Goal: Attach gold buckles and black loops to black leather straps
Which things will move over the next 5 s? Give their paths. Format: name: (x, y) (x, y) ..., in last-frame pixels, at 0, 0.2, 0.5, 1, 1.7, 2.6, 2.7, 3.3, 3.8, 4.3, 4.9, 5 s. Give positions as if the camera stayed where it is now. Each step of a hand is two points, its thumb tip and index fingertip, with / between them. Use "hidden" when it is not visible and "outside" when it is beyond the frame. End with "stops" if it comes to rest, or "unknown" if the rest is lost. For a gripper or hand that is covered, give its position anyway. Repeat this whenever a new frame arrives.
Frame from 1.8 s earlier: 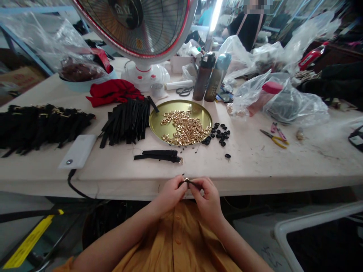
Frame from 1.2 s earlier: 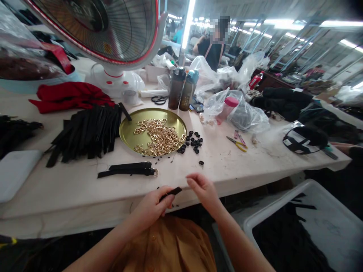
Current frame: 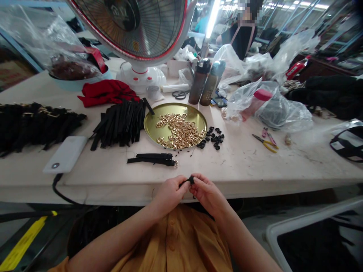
black leather strap with gold buckle: (185, 182) (185, 187) (184, 190) (179, 192) (181, 198) (179, 203) (179, 203) (179, 208) (169, 225) (177, 223) (176, 218) (175, 218)
small black loop: (192, 180) (191, 184) (191, 186) (186, 195) hidden hidden hidden hidden hidden hidden hidden hidden
left hand: (190, 183)/(192, 189) (188, 190)/(192, 189) (184, 192)/(188, 181) (184, 193)/(184, 184) (184, 205)/(182, 199) (181, 209)/(184, 207) (181, 209)/(184, 207) (183, 213)/(185, 214) (182, 214)/(183, 214) (180, 227)/(174, 236) (177, 224)/(175, 228) (178, 225)/(177, 227)
right hand: (195, 179)/(194, 176) (195, 183)/(194, 181) (191, 187)/(188, 187) (187, 189)/(185, 192) (195, 189)/(195, 195) (186, 201)/(187, 199) (186, 200)/(187, 200) (185, 201)/(187, 203) (183, 216)/(182, 217) (184, 218)/(184, 220) (185, 217)/(181, 216) (183, 218)/(180, 217)

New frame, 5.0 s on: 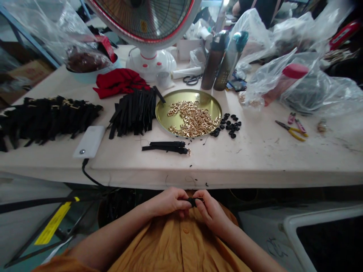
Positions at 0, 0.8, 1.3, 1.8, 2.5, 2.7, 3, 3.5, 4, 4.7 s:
black leather strap with gold buckle: (189, 201) (166, 152) stops
black leather strap: hidden hidden (148, 111) (185, 182) (187, 172) (187, 172) (184, 173) (202, 166) (196, 172) (193, 178)
small black loop: hidden hidden hidden hidden hidden (222, 137) (229, 135) (213, 141) (197, 148) (197, 148)
small black loop: hidden hidden hidden hidden hidden hidden hidden hidden (220, 153) (216, 167)
left hand: (192, 206)/(191, 209) (155, 130)/(155, 128) (146, 117)/(145, 117) (195, 178)/(199, 178) (194, 161)/(198, 155) (194, 162)/(199, 157) (194, 162)/(199, 161) (208, 154)/(211, 156) (208, 163)/(208, 166) (203, 165)/(207, 166)
right hand: (197, 201)/(194, 200) (181, 154)/(183, 145) (189, 150)/(191, 142) (206, 157)/(206, 154) (227, 134)/(225, 133) (224, 137)/(224, 136) (229, 136)/(228, 133) (228, 144)/(227, 139) (218, 154)/(219, 154) (218, 167)/(216, 156)

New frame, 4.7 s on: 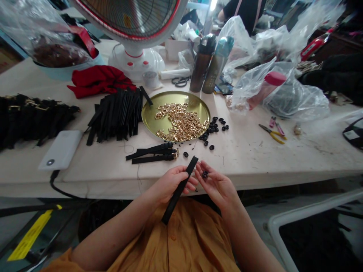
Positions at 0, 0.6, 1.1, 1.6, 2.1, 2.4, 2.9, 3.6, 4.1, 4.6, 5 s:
black leather strap: (180, 189) (179, 192) (179, 197) (178, 194) (177, 191) (178, 191) (176, 194) (187, 170) (184, 177) (181, 180) (173, 167)
small black loop: (205, 175) (203, 172) (201, 172) (202, 156) (200, 154) stops
small black loop: hidden hidden hidden hidden (205, 142) (205, 142) (205, 138) (199, 159) (189, 175) hidden hidden
left hand: (191, 175)/(195, 174) (189, 179)/(196, 177) (192, 183)/(199, 177) (188, 180)/(192, 174) (188, 177)/(192, 173) (189, 177)/(192, 172) (188, 178)/(191, 174) (190, 170)/(190, 176) (188, 180)/(187, 187) (183, 177)/(183, 166) (172, 163)/(172, 173)
right hand: (206, 175)/(205, 163) (204, 173)/(202, 166) (205, 173)/(201, 167) (203, 160)/(200, 153) (211, 149)/(211, 145) (206, 154)/(212, 151) (206, 135)/(206, 136) (203, 159)/(199, 155) (191, 178)/(189, 173) (183, 180)/(179, 176) (191, 131)/(190, 132)

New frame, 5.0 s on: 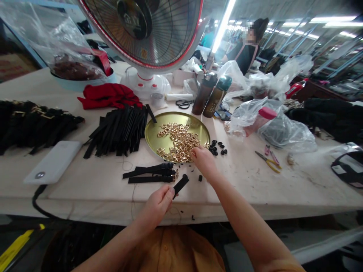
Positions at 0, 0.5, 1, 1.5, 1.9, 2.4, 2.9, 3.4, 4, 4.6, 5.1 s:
black leather strap: (175, 192) (176, 192) (173, 195) (168, 180) (169, 185) (162, 187) (167, 191) (169, 195) (176, 201) (178, 203) (177, 204)
gold buckle: hidden hidden (191, 154) (182, 179) (181, 184) (183, 192) (179, 191) (189, 186) (180, 197) (180, 202) (178, 202)
left hand: (174, 188)/(173, 199) (175, 190)/(173, 201) (173, 193)/(171, 204) (178, 178)/(178, 179) (179, 184)/(180, 185) (172, 187)/(171, 190) (179, 192)/(177, 194) (174, 196)/(176, 199) (181, 205)/(183, 207) (184, 205)/(178, 211) (186, 209)/(176, 214)
right hand: (193, 154)/(192, 154) (196, 152)/(194, 153) (194, 153)/(193, 154) (183, 179)/(182, 182) (181, 185)/(178, 184) (187, 188)/(182, 182) (182, 194)/(182, 188) (191, 189)/(190, 181) (184, 198)/(183, 193) (188, 199)/(187, 206) (184, 201)/(184, 202)

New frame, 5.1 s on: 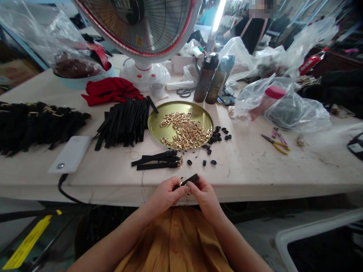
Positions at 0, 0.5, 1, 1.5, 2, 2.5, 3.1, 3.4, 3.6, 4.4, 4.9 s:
black leather strap: (181, 184) (182, 182) (175, 176) (177, 176) (180, 182) (181, 182) (183, 185) (184, 185) (185, 184) (183, 191) (182, 192)
small black loop: (189, 162) (189, 162) (188, 163) (189, 171) (190, 176) (188, 180) (189, 181) hidden hidden hidden hidden
gold buckle: (181, 183) (183, 179) hidden hidden hidden hidden hidden (184, 184) (185, 183) (189, 187) (192, 185)
left hand: (189, 187)/(181, 193) (188, 183)/(184, 189) (179, 175)/(180, 176) (183, 175)/(183, 178) (185, 183)/(185, 189) (185, 184)/(184, 192) (188, 185)/(188, 192) (184, 188)/(187, 183) (185, 187)/(186, 180) (186, 192)/(182, 192) (183, 196)/(180, 194)
right hand: (188, 182)/(188, 183) (188, 181)/(188, 182) (190, 162)/(188, 164) (192, 168)/(192, 170) (193, 172)/(192, 173) (191, 176)/(190, 177) (192, 177)/(191, 181) (189, 181)/(187, 184) (197, 179)/(190, 185) (190, 188)/(189, 192) (188, 184)/(193, 190)

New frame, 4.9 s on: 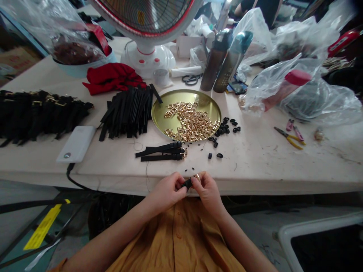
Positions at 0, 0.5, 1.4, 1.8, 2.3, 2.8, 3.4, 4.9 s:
black leather strap: (186, 184) (185, 188) (186, 203) (187, 207) (185, 207) (184, 215) (186, 219) (159, 160)
gold buckle: (197, 178) (199, 185) hidden hidden hidden hidden hidden (182, 158)
left hand: (187, 188)/(184, 187) (185, 194)/(186, 196) (187, 208)/(188, 208) (187, 211)/(192, 210) (185, 212)/(186, 209) (186, 220)/(184, 225) (189, 223)/(189, 225) (124, 114)/(125, 107)
right hand: (192, 177)/(197, 183) (192, 185)/(193, 181) (192, 205)/(192, 208) (193, 206)/(193, 209) (191, 204)/(191, 208) (189, 215)/(187, 217) (190, 219)/(185, 213) (193, 159)/(190, 154)

